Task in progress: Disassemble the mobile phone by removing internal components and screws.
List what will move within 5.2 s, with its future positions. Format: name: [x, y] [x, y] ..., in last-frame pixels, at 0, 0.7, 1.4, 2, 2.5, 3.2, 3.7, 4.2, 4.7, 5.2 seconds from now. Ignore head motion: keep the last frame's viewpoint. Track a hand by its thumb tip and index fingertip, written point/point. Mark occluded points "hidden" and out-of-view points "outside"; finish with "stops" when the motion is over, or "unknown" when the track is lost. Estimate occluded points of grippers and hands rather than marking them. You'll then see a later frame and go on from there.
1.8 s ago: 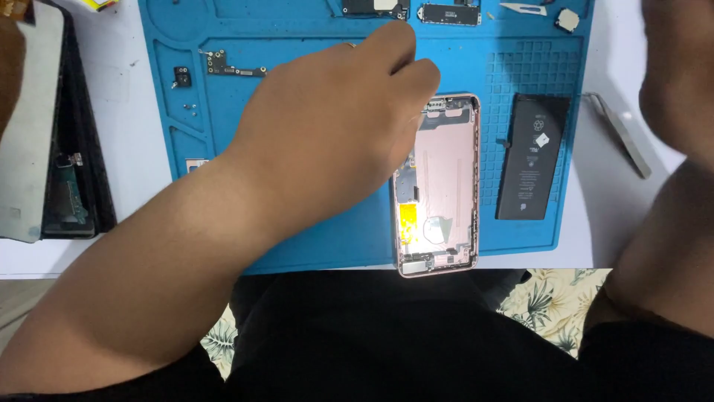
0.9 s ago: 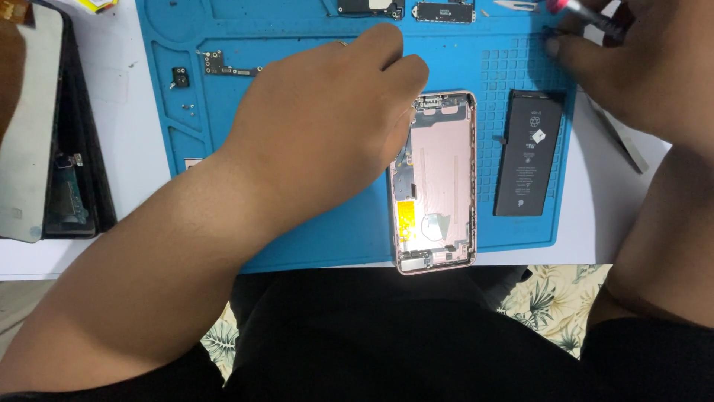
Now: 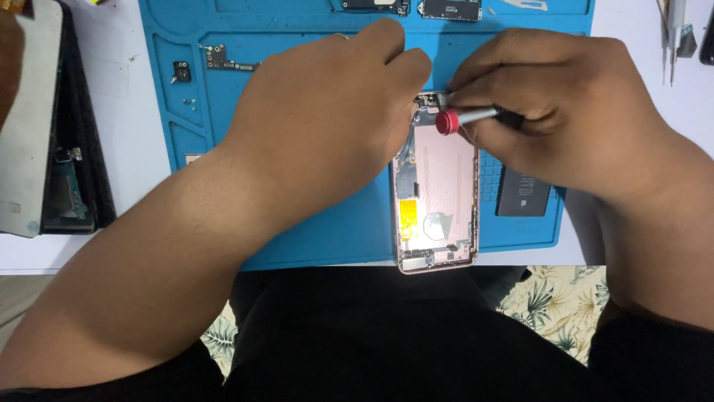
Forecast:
silver precision screwdriver with red cap: [477, 115] [445, 116] [508, 51] [505, 81] [506, 81] [556, 23] [523, 70] [468, 112] [508, 71] [549, 80]
small square silver and black metal part: [443, 98] [421, 100] [458, 86] [452, 99] [451, 88] [449, 72] [465, 86] [426, 93] [453, 99] [419, 49]
left hand: [407, 97]/[400, 89] [401, 94]/[394, 92] [439, 97]/[433, 92] [449, 83]/[426, 127] [466, 93]/[424, 140] [440, 67]/[425, 103] [449, 80]/[431, 102] [402, 89]/[395, 74] [447, 114]/[417, 123] [403, 45]/[393, 80]
right hand: [461, 113]/[456, 105] [441, 112]/[433, 108] [472, 79]/[458, 83] [451, 106]/[462, 76] [460, 95]/[472, 85] [539, 41]/[544, 20] [471, 94]/[465, 68] [452, 128]/[445, 98] [462, 85]/[461, 93] [557, 7]/[534, 42]

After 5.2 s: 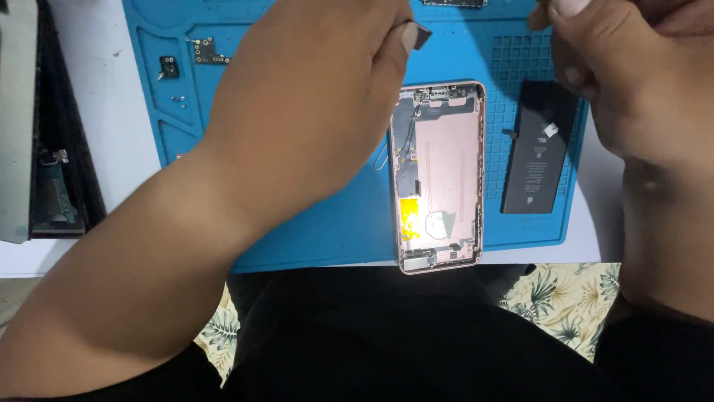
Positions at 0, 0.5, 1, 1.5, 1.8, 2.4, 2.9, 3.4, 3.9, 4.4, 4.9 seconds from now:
silver precision screwdriver with red cap: [560, 66] [596, 73] [626, 79] [656, 68] [642, 69] [603, 71] [577, 78] [575, 79] [537, 89] [496, 105] [574, 23]
small square silver and black metal part: [419, 35] [396, 57] [389, 78] [401, 59] [404, 71] [406, 82] [407, 80] [408, 84] hidden hidden hidden
left hand: [402, 30]/[392, 68] [370, 56]/[367, 83] [391, 82]/[373, 73] [393, 68]/[386, 69] [394, 83]/[389, 69] [389, 87]/[382, 81] [381, 84]/[375, 83] [391, 95]/[387, 77] [389, 95]/[383, 86] [381, 98]/[380, 88] [399, 114]/[423, 94]
right hand: outside/[544, 25] [648, 7]/[598, 48] outside/[650, 33] outside/[680, 15] [613, 25]/[581, 39] [530, 100]/[511, 73] [505, 99]/[504, 56] [498, 107]/[495, 82] [476, 120]/[539, 37] [487, 154]/[520, 82] [643, 1]/[552, 17]

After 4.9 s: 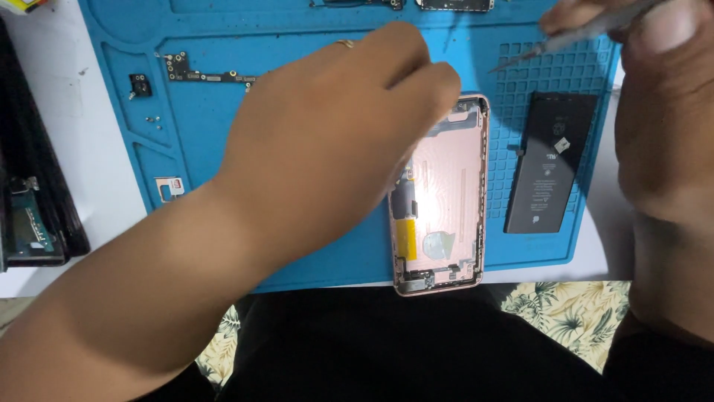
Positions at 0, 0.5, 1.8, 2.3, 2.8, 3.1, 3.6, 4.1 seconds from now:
silver precision screwdriver with red cap: [591, 28] [586, 17] [544, 43] [545, 47] outside [604, 5] [609, 25] [618, 58]
small square silver and black metal part: hidden hidden [484, 64] [486, 64] [433, 23] [406, 36] hidden hidden
left hand: [397, 123]/[421, 103] [410, 123]/[423, 117] [465, 70]/[456, 92] [465, 69]/[460, 84] [417, 33]/[408, 40] [392, 39]/[385, 47] [373, 77]/[374, 64] [368, 96]/[380, 70]
right hand: [674, 9]/[566, 17] outside/[562, 15] [499, 60]/[503, 73] [487, 72]/[497, 73] [577, 21]/outside [569, 20]/[574, 6] outside/[633, 22] [539, 88]/[527, 51]

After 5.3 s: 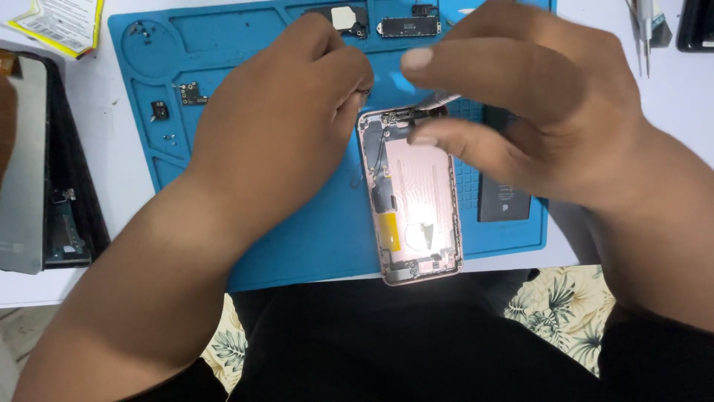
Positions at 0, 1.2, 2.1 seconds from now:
silver precision screwdriver with red cap: [441, 99] [459, 95] [517, 36]
left hand: [356, 86]/[357, 93] [353, 101]/[354, 89] [359, 99]/[360, 91]
right hand: [428, 130]/[426, 67] [448, 128]/[441, 56] [482, 67]/outside

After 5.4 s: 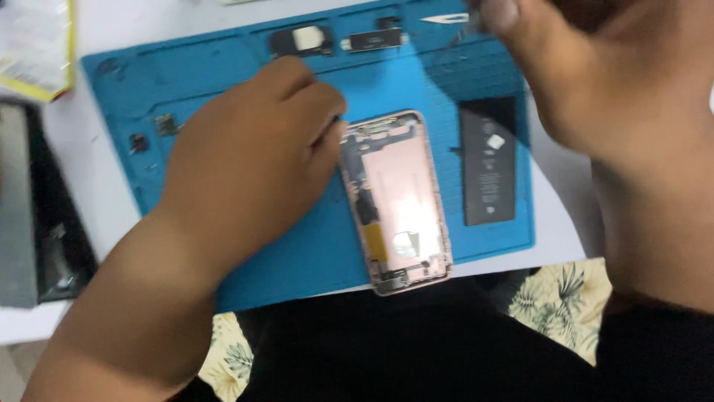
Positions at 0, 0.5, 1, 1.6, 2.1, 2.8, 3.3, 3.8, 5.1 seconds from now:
silver precision screwdriver with red cap: hidden [434, 103] [423, 95] [403, 118] [417, 100] [446, 69] [449, 38] [445, 110] [514, 12]
small square silver and black metal part: hidden hidden hidden hidden hidden hidden [366, 133] [391, 129] hidden
left hand: [337, 126]/[329, 129] [333, 118]/[331, 124] [330, 120]/[328, 121] [333, 127]/[332, 123] [333, 123]/[328, 124] [336, 125]/[332, 120] [369, 141]/[356, 138] [371, 135]/[363, 158] [338, 84]/[355, 76]

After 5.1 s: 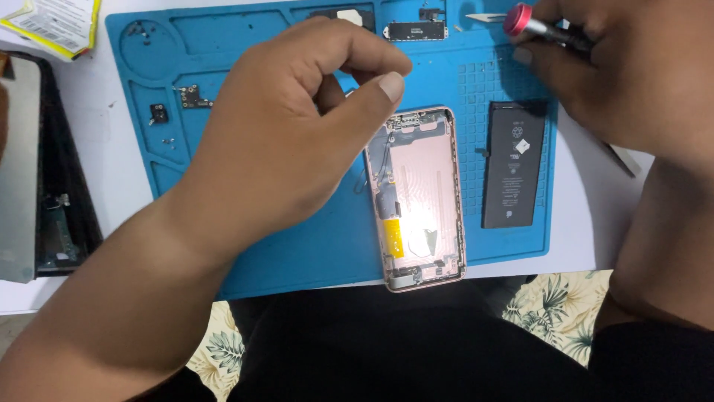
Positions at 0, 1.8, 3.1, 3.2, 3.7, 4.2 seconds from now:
silver precision screwdriver with red cap: [549, 31] [615, 148] [448, 172] [449, 172] [448, 170] [443, 160]
left hand: [390, 83]/[405, 76] [384, 111]/[383, 114] [382, 111]/[395, 113] [381, 113]/[385, 123] [380, 111]/[391, 121] [380, 117]/[382, 132]
right hand: [529, 44]/[528, 23] [636, 178]/[631, 142] [466, 203]/[459, 168] [466, 201]/[461, 166] [465, 199]/[452, 169] [460, 194]/[445, 166]

